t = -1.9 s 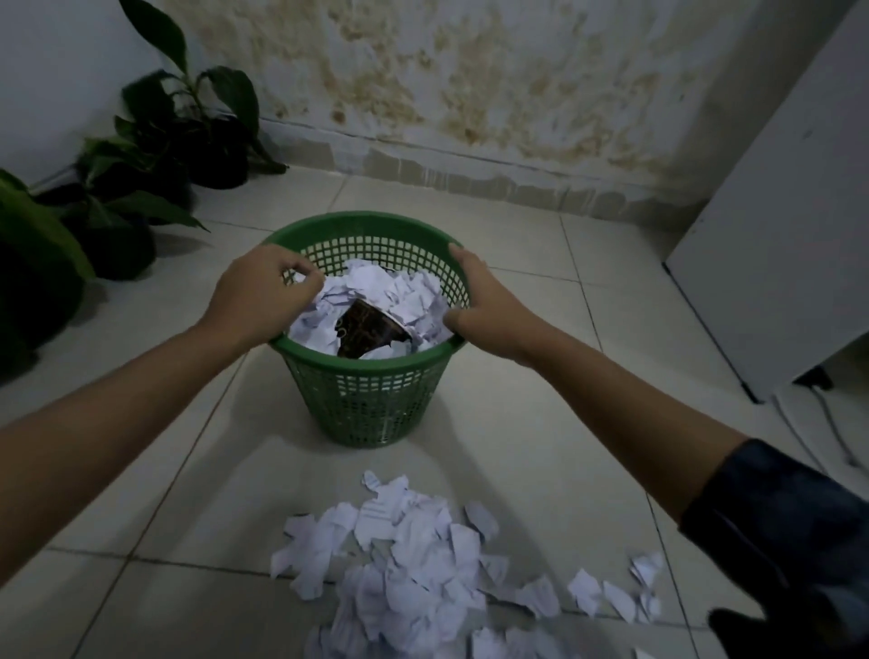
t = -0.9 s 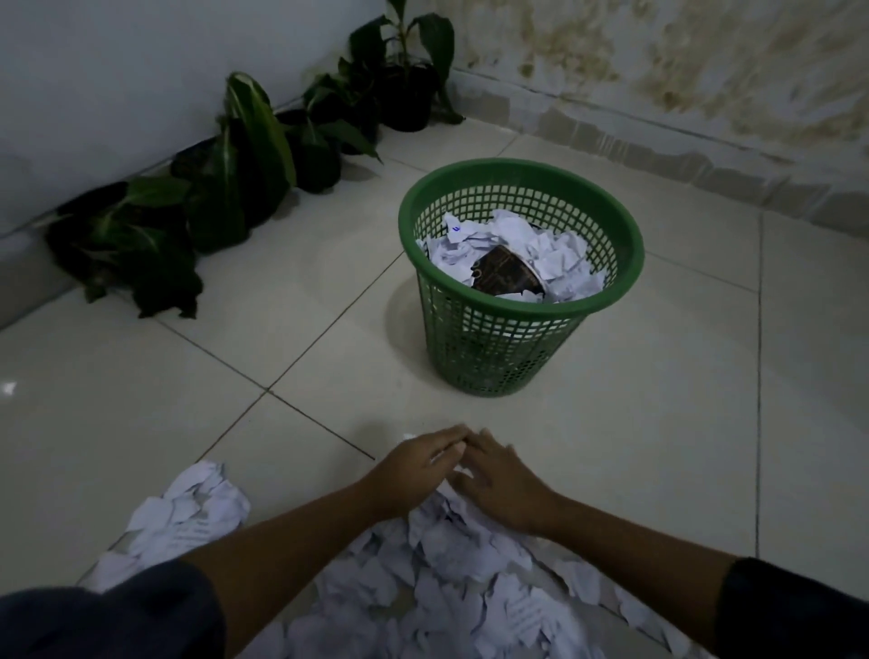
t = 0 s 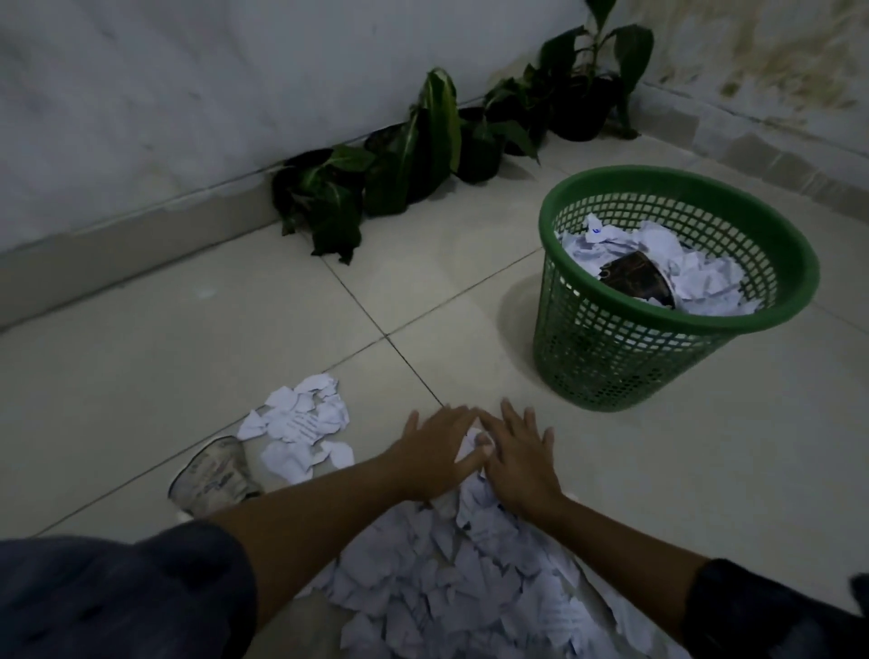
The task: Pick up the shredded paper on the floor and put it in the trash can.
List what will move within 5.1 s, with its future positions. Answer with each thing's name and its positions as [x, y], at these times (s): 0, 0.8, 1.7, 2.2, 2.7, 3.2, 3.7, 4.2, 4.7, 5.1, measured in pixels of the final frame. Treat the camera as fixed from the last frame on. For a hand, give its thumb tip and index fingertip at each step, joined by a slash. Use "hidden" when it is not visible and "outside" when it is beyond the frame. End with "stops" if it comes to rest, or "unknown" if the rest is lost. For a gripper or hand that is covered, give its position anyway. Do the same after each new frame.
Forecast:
shredded white paper: [462, 557] [383, 539] [405, 536] [429, 346] [570, 175] [649, 234] [414, 511] [414, 511] [438, 557] [480, 622]
left hand: [489, 446]/[478, 405] [323, 408]/[293, 371] [422, 493]/[427, 459] [447, 342]/[431, 364] [563, 170]/[560, 198] [632, 250]/[640, 216] [515, 224]/[524, 209] [454, 365]/[437, 326] [488, 507]/[513, 470] [612, 578]/[638, 536]
right hand: [482, 430]/[482, 407] [358, 426]/[368, 384] [419, 477]/[434, 441] [484, 334]/[491, 344] [670, 186]/[710, 173] [707, 262]/[716, 243] [600, 261]/[609, 228] [522, 408]/[531, 361] [498, 521]/[518, 473] [691, 645]/[717, 601]

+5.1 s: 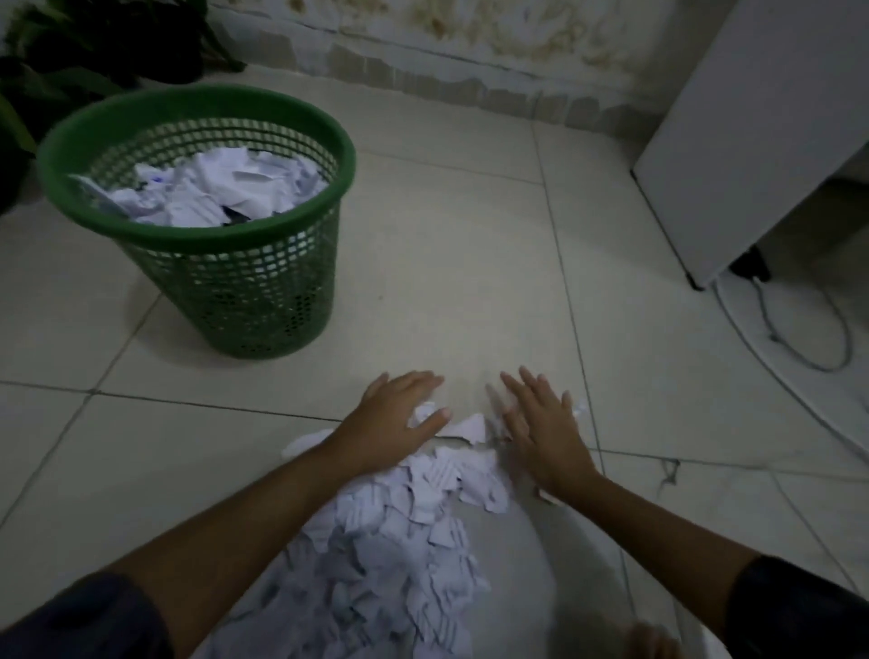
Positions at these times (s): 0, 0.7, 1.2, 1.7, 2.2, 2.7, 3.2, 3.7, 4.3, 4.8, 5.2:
shredded white paper: [394, 523] [406, 537] [329, 561] [253, 510] [219, 543] [213, 558] [240, 496] [247, 504] [229, 499] [235, 432] [235, 432]
crushed printed paper cup: outside outside outside outside outside outside [116, 574] [149, 487] [75, 381] [52, 77] [133, 154]
left hand: [450, 409]/[447, 374] [475, 473]/[478, 422] outside/[341, 530] [308, 604]/[279, 478] outside/[162, 553] outside [130, 625]/[71, 529] [142, 497]/[113, 486] [55, 371]/[44, 368] [9, 50]/outside [144, 171]/[135, 145]
right hand: [508, 407]/[504, 374] [465, 471]/[477, 426] [395, 655]/[385, 513] [311, 562]/[303, 453] outside/[170, 560] outside [199, 625]/[153, 600] [305, 539]/[264, 436] [289, 395]/[270, 405] [239, 100]/[227, 105] [228, 135]/[218, 132]

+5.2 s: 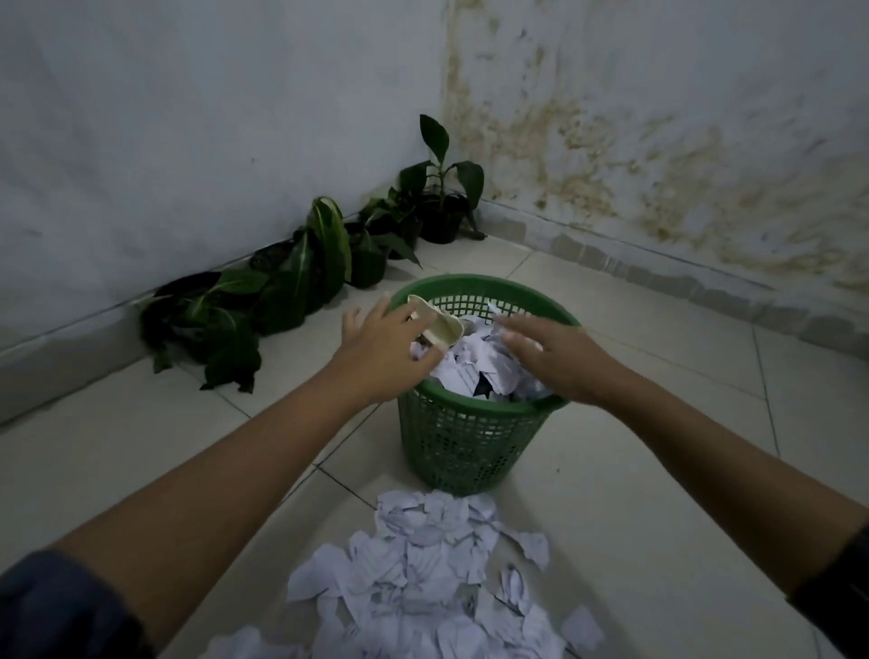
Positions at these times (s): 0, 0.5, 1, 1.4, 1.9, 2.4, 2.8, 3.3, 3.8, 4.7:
shredded white paper: [428, 577] [428, 577] [424, 622] [429, 639] [429, 648] [432, 549] [458, 409] [459, 273] [483, 352] outside
left hand: [442, 340]/[437, 317] [400, 458]/[390, 378] [402, 584]/[379, 497] [441, 566]/[427, 503] [439, 604]/[427, 566] [399, 493]/[395, 504] [418, 364]/[414, 388] [446, 229]/[446, 258] [497, 361]/[476, 325] [430, 616]/[413, 522]
right hand: [505, 328]/[493, 318] [465, 421]/[460, 372] [489, 526]/[502, 491] [442, 571]/[450, 512] [432, 625]/[425, 559] [483, 540]/[491, 550] [510, 420]/[513, 427] [520, 336]/[512, 298] [545, 346]/[533, 329] [511, 628]/[510, 540]

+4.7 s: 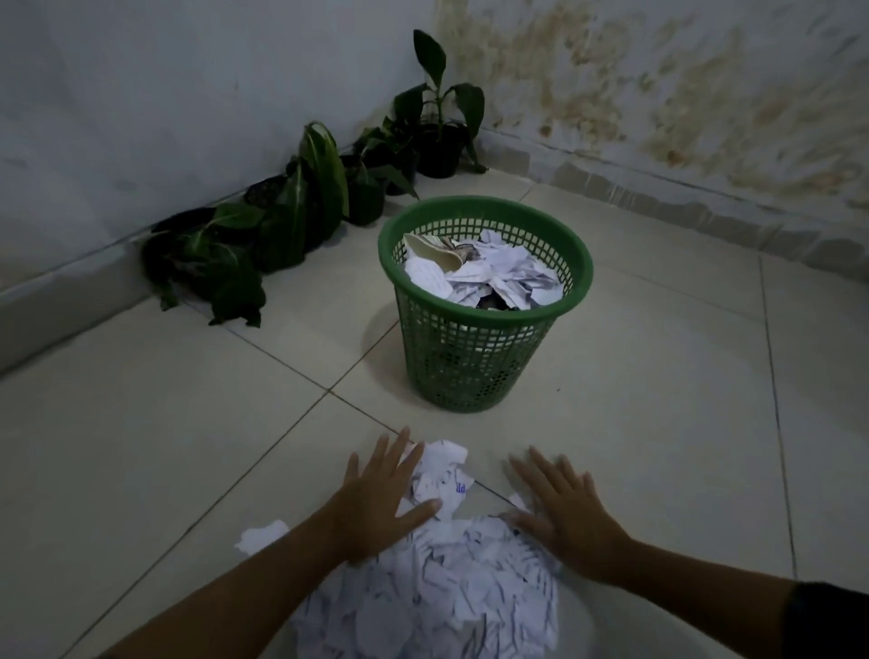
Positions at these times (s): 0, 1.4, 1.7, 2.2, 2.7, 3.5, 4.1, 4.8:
shredded white paper: [441, 564] [457, 298] [456, 205] [496, 260] [419, 541] [419, 580] [429, 598] [414, 538]
left hand: [439, 505]/[421, 434] [425, 277]/[421, 308] [433, 173]/[436, 203] [478, 258]/[465, 224] [416, 275]/[408, 227] [409, 434]/[407, 401] [430, 617]/[441, 496] [424, 595]/[417, 485]
right hand: [513, 514]/[512, 448] [508, 264]/[496, 264] [504, 199]/[514, 197] [542, 258]/[533, 251] [509, 275]/[502, 258] [436, 476]/[428, 437] [497, 630]/[489, 517] [433, 594]/[455, 480]

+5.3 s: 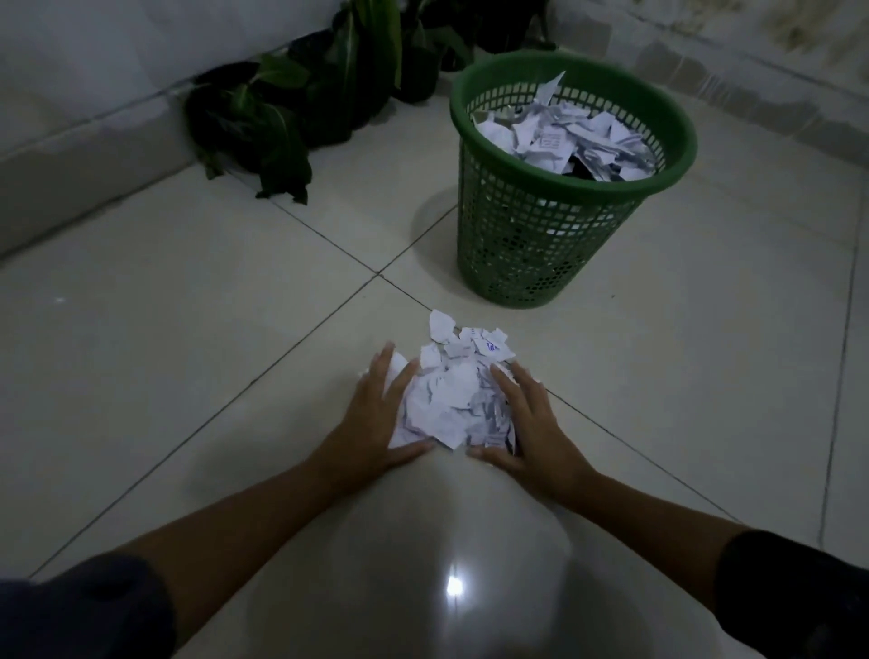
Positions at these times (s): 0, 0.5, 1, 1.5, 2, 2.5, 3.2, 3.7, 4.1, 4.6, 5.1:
shredded white paper: [452, 391] [455, 392] [457, 379] [496, 247] [589, 56] [570, 130] [464, 383] [464, 383] [462, 400] [472, 437] [475, 405]
left hand: [443, 443]/[418, 360] [460, 401]/[442, 361] [436, 332]/[431, 342] [457, 163]/[454, 192] outside/[528, 12] [554, 26]/[536, 48] [560, 96]/[558, 65] [468, 291]/[470, 230] [475, 357]/[459, 315] [430, 496]/[451, 390] [476, 426]/[470, 369]
right hand: [465, 450]/[491, 362] [456, 388]/[468, 347] [485, 339]/[491, 350] [553, 200]/[561, 232] outside/[648, 29] [599, 105]/[585, 101] [572, 114]/[575, 53] [522, 293]/[495, 229] [512, 392]/[526, 338] [517, 499]/[505, 397] [484, 423]/[485, 378]

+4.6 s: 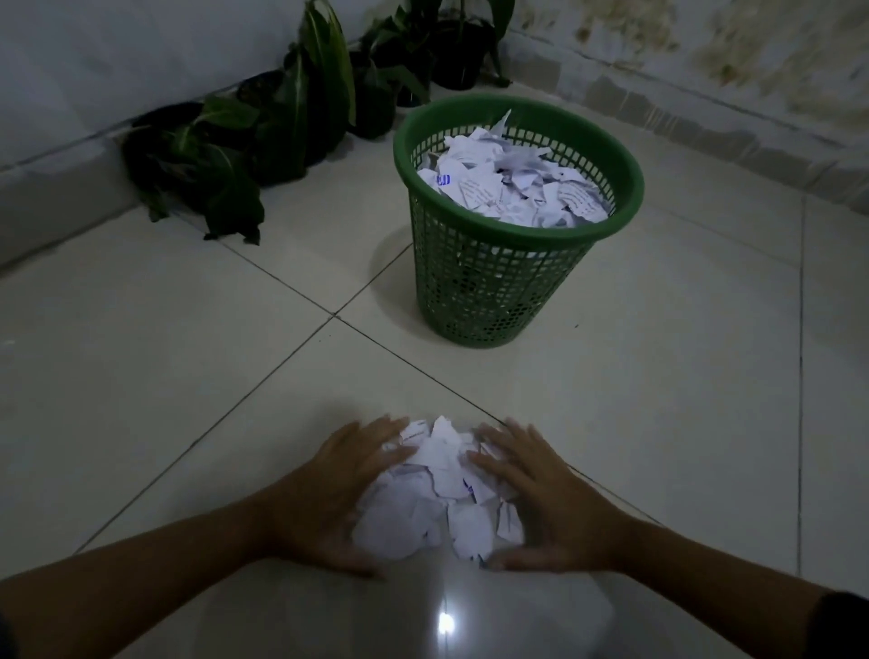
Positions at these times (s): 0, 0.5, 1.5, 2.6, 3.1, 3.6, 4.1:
shredded white paper: [437, 489] [441, 450] [473, 285] [512, 174] [439, 442] [435, 448] [427, 447]
left hand: [390, 565]/[410, 441] [440, 477]/[433, 413] [444, 251]/[440, 279] [498, 175]/[473, 178] [383, 136]/[401, 119] [412, 474]/[374, 414] [417, 453]/[431, 425]
right hand: [485, 561]/[467, 446] [449, 473]/[449, 422] [525, 287]/[515, 288] [553, 167]/[550, 133] [579, 211]/[579, 183] [475, 474]/[503, 422] [453, 455]/[444, 432]

